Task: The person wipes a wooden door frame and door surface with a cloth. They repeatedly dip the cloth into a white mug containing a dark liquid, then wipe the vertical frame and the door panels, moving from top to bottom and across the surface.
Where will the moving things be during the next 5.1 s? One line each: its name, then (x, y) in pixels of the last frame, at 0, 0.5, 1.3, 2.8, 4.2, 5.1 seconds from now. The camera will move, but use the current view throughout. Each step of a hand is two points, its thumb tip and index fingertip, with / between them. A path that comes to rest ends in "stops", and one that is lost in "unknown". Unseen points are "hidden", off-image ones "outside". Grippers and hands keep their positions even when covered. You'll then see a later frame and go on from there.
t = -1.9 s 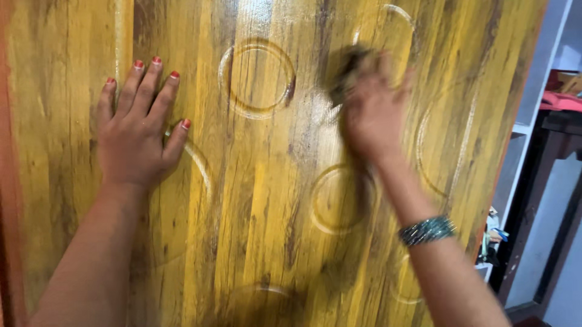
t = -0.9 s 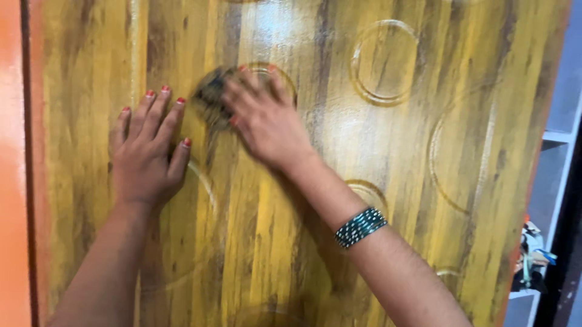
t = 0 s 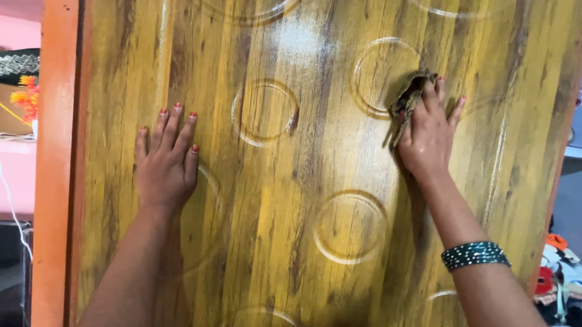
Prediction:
dark patterned cloth: (411, 100) (361, 156) (250, 265) (351, 186) (465, 220) (514, 142)
yellow wooden door: (316, 177) (316, 177) (316, 177) (316, 177) (340, 227) (356, 235)
left hand: (193, 147)/(191, 114) (199, 189)/(176, 159) (257, 274)/(243, 250) (358, 216)/(368, 185) (483, 253)/(491, 219) (530, 183)/(533, 146)
right hand: (412, 116)/(415, 103) (356, 174)/(363, 146) (283, 277)/(263, 259) (437, 208)/(433, 178) (549, 179)/(536, 189) (558, 183)/(528, 186)

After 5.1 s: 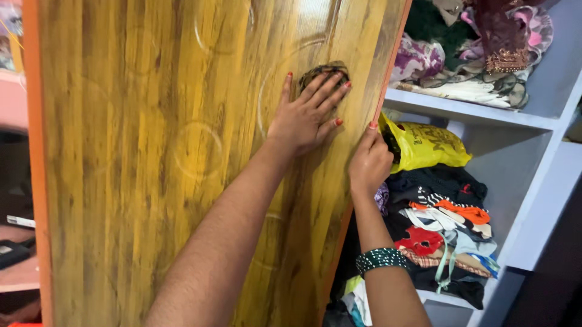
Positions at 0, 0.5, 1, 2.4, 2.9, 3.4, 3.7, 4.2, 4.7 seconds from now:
dark patterned cloth: (323, 82) (313, 120) (307, 187) (275, 190) (253, 184) (271, 196) (226, 164) (248, 184) (185, 181)
yellow wooden door: (207, 159) (203, 163) (195, 168) (177, 169) (180, 170) (179, 171) (180, 171) (177, 174) (179, 178)
left hand: (341, 123)/(348, 87) (334, 163)/(334, 122) (327, 225)/(328, 187) (290, 221)/(299, 192) (289, 206)/(274, 172) (282, 224)/(292, 197) (251, 180)/(246, 153) (263, 211)/(268, 182) (209, 186)/(197, 166)

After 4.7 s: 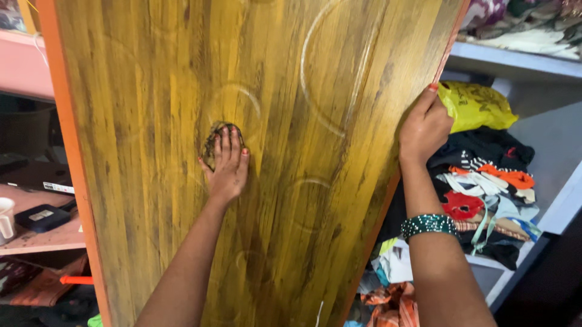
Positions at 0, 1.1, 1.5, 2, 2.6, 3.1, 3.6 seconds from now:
dark patterned cloth: (223, 143) (269, 189) (291, 257) (287, 224) (274, 235) (299, 255) (307, 204)
yellow wooden door: (236, 138) (236, 151) (237, 164) (235, 163) (235, 159) stops
left hand: (248, 148)/(234, 128) (303, 216)/(295, 183) (304, 297)/(309, 267) (311, 272)/(310, 235) (289, 270)/(293, 241) (313, 296)/(317, 261) (342, 250)/(336, 208)

